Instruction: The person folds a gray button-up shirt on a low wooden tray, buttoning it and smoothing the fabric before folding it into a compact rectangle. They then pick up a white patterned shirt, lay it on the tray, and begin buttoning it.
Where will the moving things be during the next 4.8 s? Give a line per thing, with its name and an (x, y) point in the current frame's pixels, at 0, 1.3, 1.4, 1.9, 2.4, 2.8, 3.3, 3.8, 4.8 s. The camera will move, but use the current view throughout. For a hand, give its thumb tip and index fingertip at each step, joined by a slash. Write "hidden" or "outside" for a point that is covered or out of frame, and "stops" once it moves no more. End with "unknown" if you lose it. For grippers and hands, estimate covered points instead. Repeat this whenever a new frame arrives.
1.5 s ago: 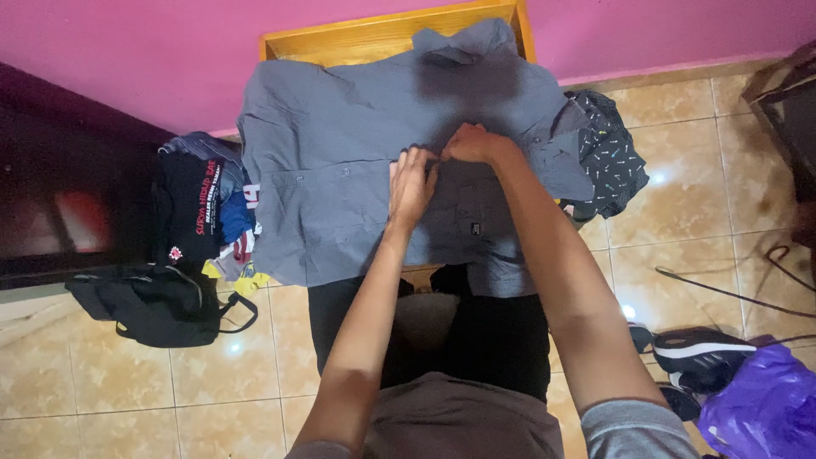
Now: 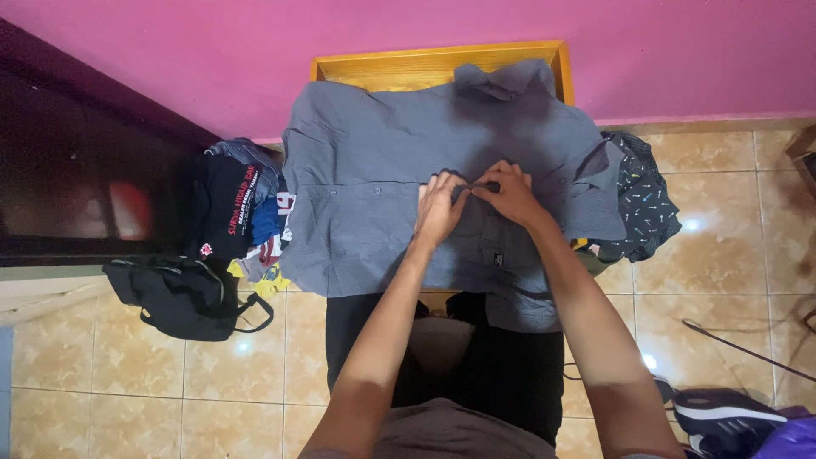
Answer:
left hand: (470, 192)/(466, 189) (467, 201)/(473, 182) (479, 205)/(484, 183) (501, 209)/(500, 197) (503, 211)/(501, 205) (509, 210)/(510, 201) (517, 192)/(517, 189) stops
right hand: (472, 189)/(478, 186) (494, 179)/(495, 176) (516, 186)/(516, 182) (510, 186)/(514, 185) (525, 183)/(529, 178) (526, 190)/(526, 185) (523, 176)/(524, 182) (531, 177)/(525, 184) (518, 181)/(524, 180)

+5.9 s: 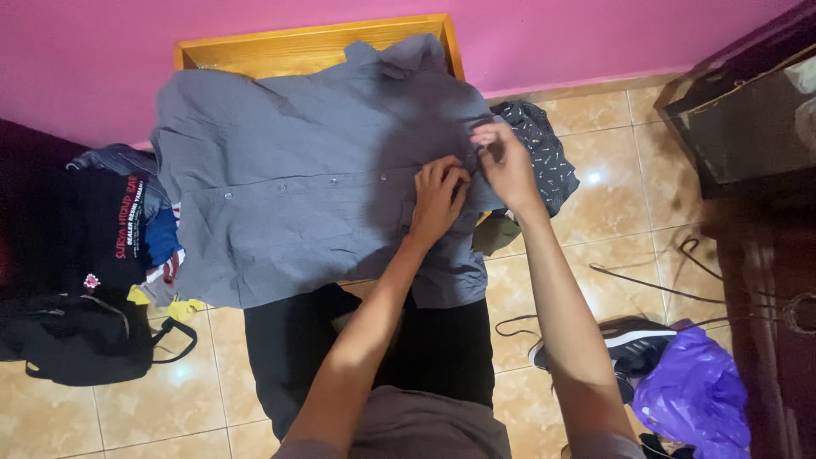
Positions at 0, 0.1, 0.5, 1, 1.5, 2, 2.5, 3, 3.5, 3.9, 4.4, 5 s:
left hand: (465, 183)/(466, 181) (465, 181)/(466, 181) (466, 173)/(466, 168) (464, 181)/(464, 171) (459, 169)/(460, 168) (460, 165)/(458, 155) (461, 165)/(460, 162) stops
right hand: (482, 151)/(475, 129) (473, 154)/(462, 138) (474, 156)/(476, 156) (469, 158)/(477, 148) (468, 156)/(477, 139) (470, 153)/(466, 146) (467, 161)/(465, 149) (467, 169)/(467, 158) (472, 166)/(472, 163) (473, 161)/(483, 162) (460, 159)/(470, 166) (472, 158)/(471, 160)

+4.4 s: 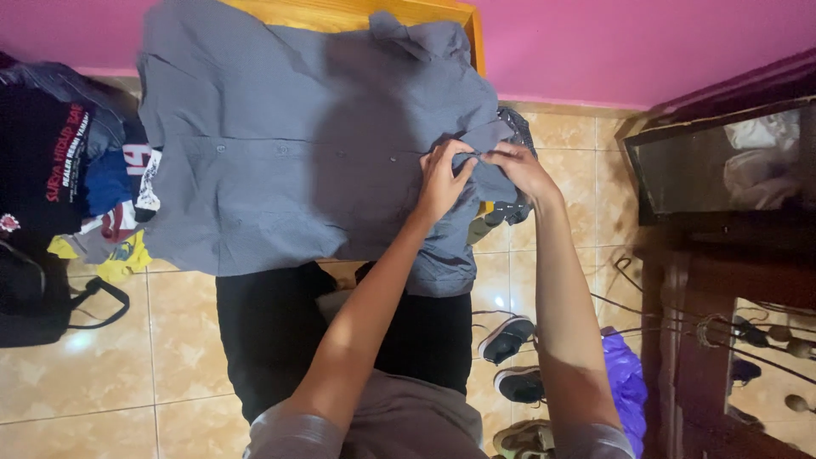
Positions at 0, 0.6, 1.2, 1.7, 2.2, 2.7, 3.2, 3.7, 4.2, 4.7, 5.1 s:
gray button-up shirt: (326, 149) (326, 147) (327, 149) (326, 148) (325, 148) (338, 150) (374, 156) (412, 155) (401, 154) (407, 156) (394, 156)
left hand: (475, 160)/(471, 153) (479, 159)/(476, 157) (479, 165)/(482, 160) (480, 163)/(483, 157) (476, 163)/(479, 156) (478, 169)/(485, 160) (495, 169)/(512, 171) (514, 177)/(498, 181) (498, 202)/(493, 192) (513, 197)/(507, 195) (531, 157)/(542, 137)
right hand: (479, 153)/(487, 162) (487, 154)/(484, 157) (482, 162)/(489, 168) (483, 163)/(480, 164) (481, 154)/(489, 155) (516, 211)/(523, 205) (514, 203)/(523, 199) (537, 194)/(537, 178) (531, 169)/(518, 167) (538, 157)/(524, 150) (529, 161)/(525, 163)

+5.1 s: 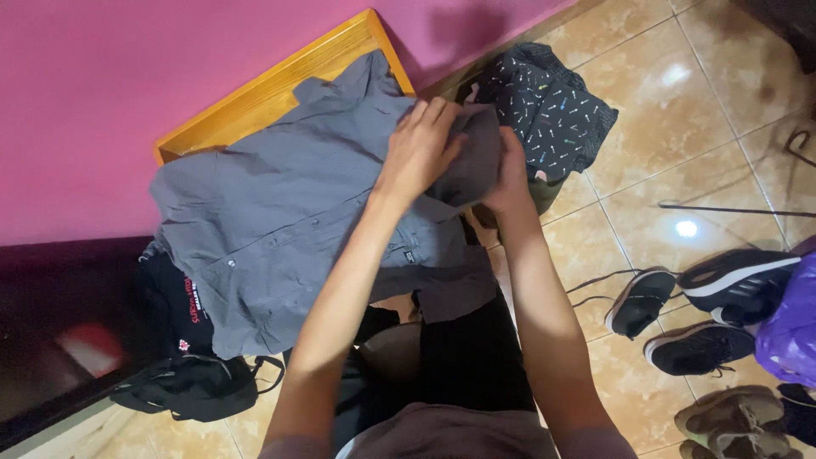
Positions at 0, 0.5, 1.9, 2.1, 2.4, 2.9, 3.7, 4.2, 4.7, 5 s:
gray button-up shirt: (324, 214) (329, 206) (311, 248) (289, 292) (286, 424) (225, 332) (319, 214) (300, 224) (326, 216) (294, 208)
left hand: (462, 139)/(459, 113) (443, 117)/(457, 106) (204, 354)/(209, 346) (171, 388)/(166, 386) outside outside (173, 198)/(152, 176) (163, 242)/(158, 227) (174, 213)/(169, 222) (129, 220)/(125, 228)
right hand: (488, 130)/(483, 136) (494, 109)/(476, 107) (495, 226)/(494, 223) (525, 214)/(524, 215) (606, 259)/(596, 232) outside (434, 132)/(431, 120) (457, 118)/(439, 115) (404, 91)/(408, 67) (409, 38)/(394, 24)

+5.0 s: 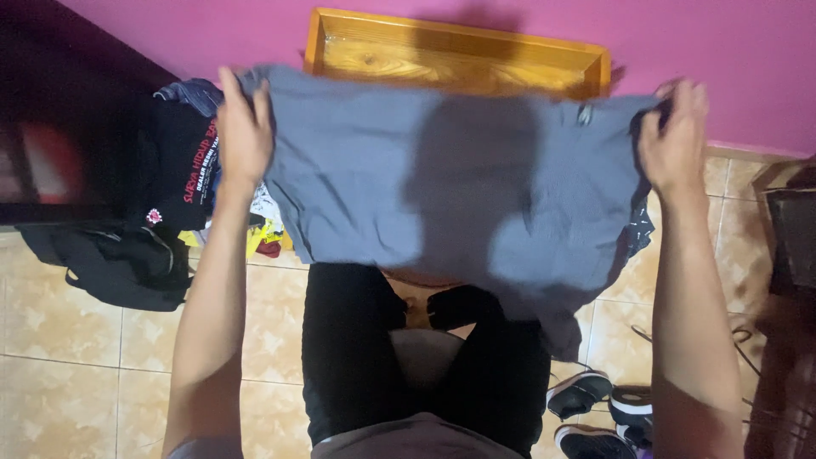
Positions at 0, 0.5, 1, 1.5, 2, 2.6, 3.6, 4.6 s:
gray button-up shirt: (449, 189) (452, 159) (454, 174) (462, 204) (450, 211) (463, 185) (471, 195) (432, 187)
left hand: (261, 82)/(252, 88) (308, 135)/(285, 97) (319, 249)/(325, 236) (315, 269)/(318, 250) (261, 209)/(249, 192) (311, 236)/(290, 210) (288, 159)/(271, 151) (244, 155)/(270, 167)
right hand: (658, 120)/(658, 101) (568, 149)/(589, 117) (574, 279)/(586, 266) (565, 328)/(624, 304) (696, 249)/(678, 213) (604, 182)/(665, 167) (600, 203)/(644, 179) (252, 226)/(264, 182)

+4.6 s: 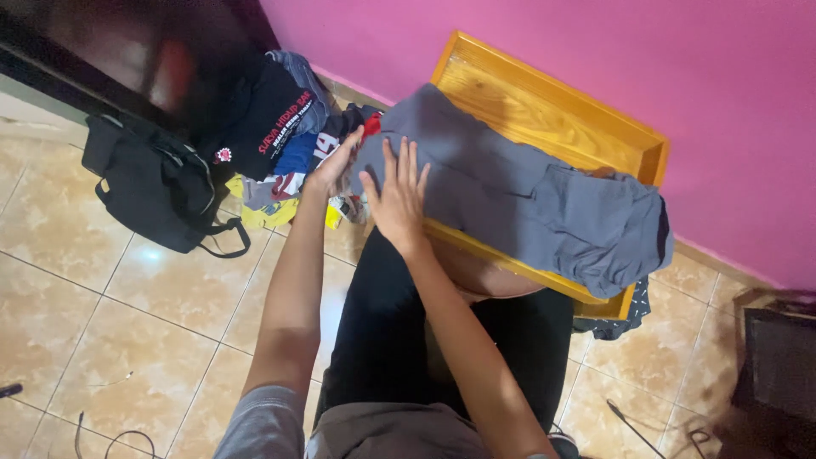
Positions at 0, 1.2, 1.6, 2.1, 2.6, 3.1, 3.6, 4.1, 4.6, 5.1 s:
gray button-up shirt: (510, 198) (524, 197) (543, 207) stops
left hand: (372, 116)/(367, 139) (402, 122)/(395, 99) (457, 200)/(466, 174) (428, 183)/(432, 164) (423, 146)/(427, 134) (433, 150)/(437, 146) (427, 145)/(431, 140) (424, 151)/(425, 145) (426, 149)/(427, 144) (422, 146)/(425, 133)
right hand: (363, 175)/(386, 143) (424, 155)/(442, 129) (462, 156)/(465, 150) (441, 171)/(466, 144) (424, 181)/(437, 153) (435, 191)/(451, 163) (429, 188)/(446, 165) (421, 180)/(429, 160) (423, 183)/(428, 161) (427, 185)/(431, 159)

